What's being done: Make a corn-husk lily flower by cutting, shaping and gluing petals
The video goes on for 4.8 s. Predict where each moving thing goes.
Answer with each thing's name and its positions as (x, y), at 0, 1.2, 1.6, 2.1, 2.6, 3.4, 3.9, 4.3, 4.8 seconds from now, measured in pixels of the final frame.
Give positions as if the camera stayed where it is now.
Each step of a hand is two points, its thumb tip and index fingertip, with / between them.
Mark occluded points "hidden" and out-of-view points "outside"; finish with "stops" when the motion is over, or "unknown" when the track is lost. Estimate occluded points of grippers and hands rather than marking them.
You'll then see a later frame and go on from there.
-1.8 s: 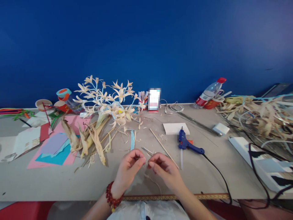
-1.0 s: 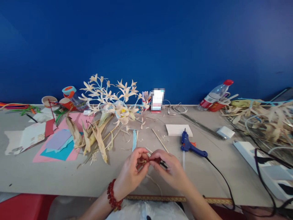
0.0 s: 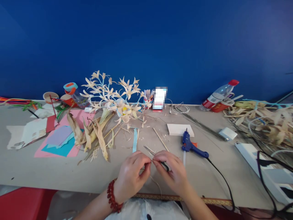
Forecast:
black-handled scissors: (156, 155) (156, 155) (156, 155) (159, 157) (171, 156) (176, 175) (166, 176) (162, 172) (164, 164)
narrow corn-husk petal strip: (152, 161) (151, 161) (145, 158) (141, 160) (149, 156) (148, 155) (151, 158) stops
left hand: (148, 163)/(152, 167) (148, 164)/(151, 168) (145, 159)/(147, 159) (144, 151)/(142, 154) (150, 155)/(149, 158) (147, 154)/(147, 155) (148, 159)/(152, 159) (153, 166)/(156, 166) (147, 158)/(152, 160)
right hand: (156, 162)/(154, 163) (156, 161)/(154, 161) (164, 160)/(164, 160) (167, 163)/(167, 162) (169, 163)/(164, 157) (170, 189)/(158, 162) (163, 164)/(160, 172) (156, 166)/(155, 165) (156, 163)/(160, 160)

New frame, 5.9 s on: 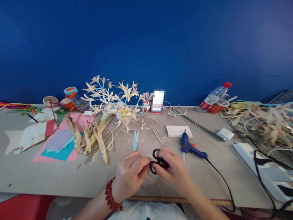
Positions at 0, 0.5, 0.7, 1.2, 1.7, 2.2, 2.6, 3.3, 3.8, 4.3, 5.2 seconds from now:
black-handled scissors: (161, 163) (159, 167) (160, 167) (159, 170) (159, 171) (158, 173) (161, 168) (160, 168) (159, 170) (159, 172) (157, 178)
left hand: (147, 163)/(153, 163) (152, 171)/(156, 167) (152, 173)/(155, 168) (152, 173)/(155, 169) (150, 176)/(154, 172) (149, 171)/(154, 172) (153, 172)/(154, 177) (152, 170)/(155, 169) (152, 168)/(150, 176) (152, 168)/(149, 177) (156, 172)/(150, 177)
right hand: (154, 163)/(159, 164) (150, 171)/(157, 165) (152, 173)/(158, 167) (152, 176)/(157, 170) (154, 180)/(155, 171) (156, 182)/(156, 174) (164, 170)/(158, 171) (156, 177)/(156, 166) (156, 179)/(159, 170) (156, 181)/(159, 171) (150, 187)/(156, 173)

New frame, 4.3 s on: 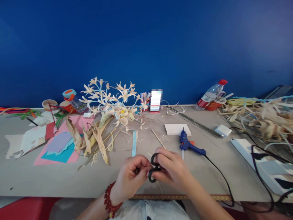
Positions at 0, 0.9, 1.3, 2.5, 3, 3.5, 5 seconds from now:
black-handled scissors: (157, 169) (156, 176) (156, 172) (160, 171) (161, 172) (163, 165) (160, 166)
narrow corn-husk petal strip: hidden hidden hidden (152, 170) (153, 173) (149, 165) (149, 152)
left hand: (150, 166)/(148, 174) (154, 169)/(149, 175) (149, 168)/(146, 175) (150, 171)/(153, 172) (151, 171)/(153, 176) (149, 165)/(149, 169) (147, 151)/(147, 155)
right hand: (154, 177)/(157, 169) (149, 184)/(154, 171) (147, 179)/(154, 169) (160, 182)/(160, 173) (163, 185)/(164, 175) (161, 170)/(159, 166) (155, 155)/(152, 152)

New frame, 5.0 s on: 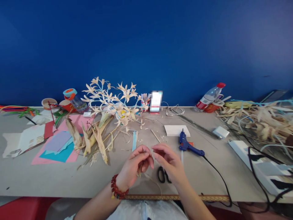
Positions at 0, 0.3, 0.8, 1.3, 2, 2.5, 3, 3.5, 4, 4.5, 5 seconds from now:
narrow corn-husk petal strip: (150, 152) (146, 151) (139, 157) (140, 156) (146, 156) (144, 156) (144, 157) (145, 157) stops
left hand: (149, 151)/(148, 155) (141, 145)/(145, 146) (134, 140)/(139, 143) (135, 141)/(143, 143) (143, 155)/(145, 157) (142, 154)/(142, 159) (141, 153)/(142, 155) (142, 156)/(142, 158) (142, 157)/(143, 160) (143, 158)/(145, 160) (143, 161)/(148, 161)
right hand: (156, 155)/(153, 152) (158, 146)/(158, 146) (146, 162)/(141, 161) (145, 160)/(141, 156) (147, 158)/(147, 160) (151, 162)/(143, 160) (147, 163)/(145, 167) (148, 162)/(145, 165) (147, 162)/(145, 166) (147, 162)/(146, 168) (148, 163)/(148, 169)

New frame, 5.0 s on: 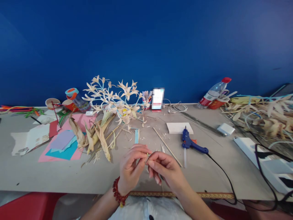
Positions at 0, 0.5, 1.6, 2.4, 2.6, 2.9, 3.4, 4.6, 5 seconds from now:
narrow corn-husk petal strip: (148, 156) (149, 157) (147, 152) (148, 153) (149, 152) (149, 155) (152, 158) (155, 157) (154, 156)
left hand: (145, 158)/(149, 159) (145, 160)/(151, 160) (145, 152)/(144, 153) (147, 154)/(146, 154) (146, 154)/(146, 154) (148, 155)/(148, 156) (152, 161)/(151, 162) (152, 160)/(153, 163) (150, 160)/(154, 163)
right hand: (149, 160)/(150, 166) (151, 159)/(150, 164) (149, 158)/(152, 159) (149, 158)/(152, 160) (149, 159)/(151, 159) (153, 159)/(151, 156) (155, 160)/(153, 160) (157, 156)/(158, 159) (155, 155)/(156, 156)

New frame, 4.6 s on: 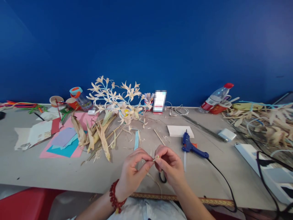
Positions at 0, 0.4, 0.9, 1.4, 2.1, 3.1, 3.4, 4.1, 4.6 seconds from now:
black-handled scissors: (163, 169) (163, 169) (163, 169) (163, 169) (163, 169) (167, 166) (170, 168) (162, 164) (161, 163)
narrow corn-husk petal strip: (155, 158) (154, 157) (153, 156) (152, 156) (153, 154) (143, 158) (142, 156) (142, 159) (142, 160)
left hand: (152, 161)/(153, 164) (151, 161)/(154, 164) (150, 160)/(152, 162) (149, 159)/(152, 161) (151, 158)/(153, 162) (144, 154)/(146, 156) (146, 152)/(145, 154) (148, 157)/(145, 158) (148, 159)/(149, 158)
right hand: (157, 158)/(158, 160) (156, 156)/(157, 158) (153, 155)/(156, 160) (152, 155)/(156, 161) (154, 153)/(158, 159) (166, 172)/(169, 173) (172, 174)/(176, 177) (163, 173)/(167, 166) (165, 171)/(167, 166)

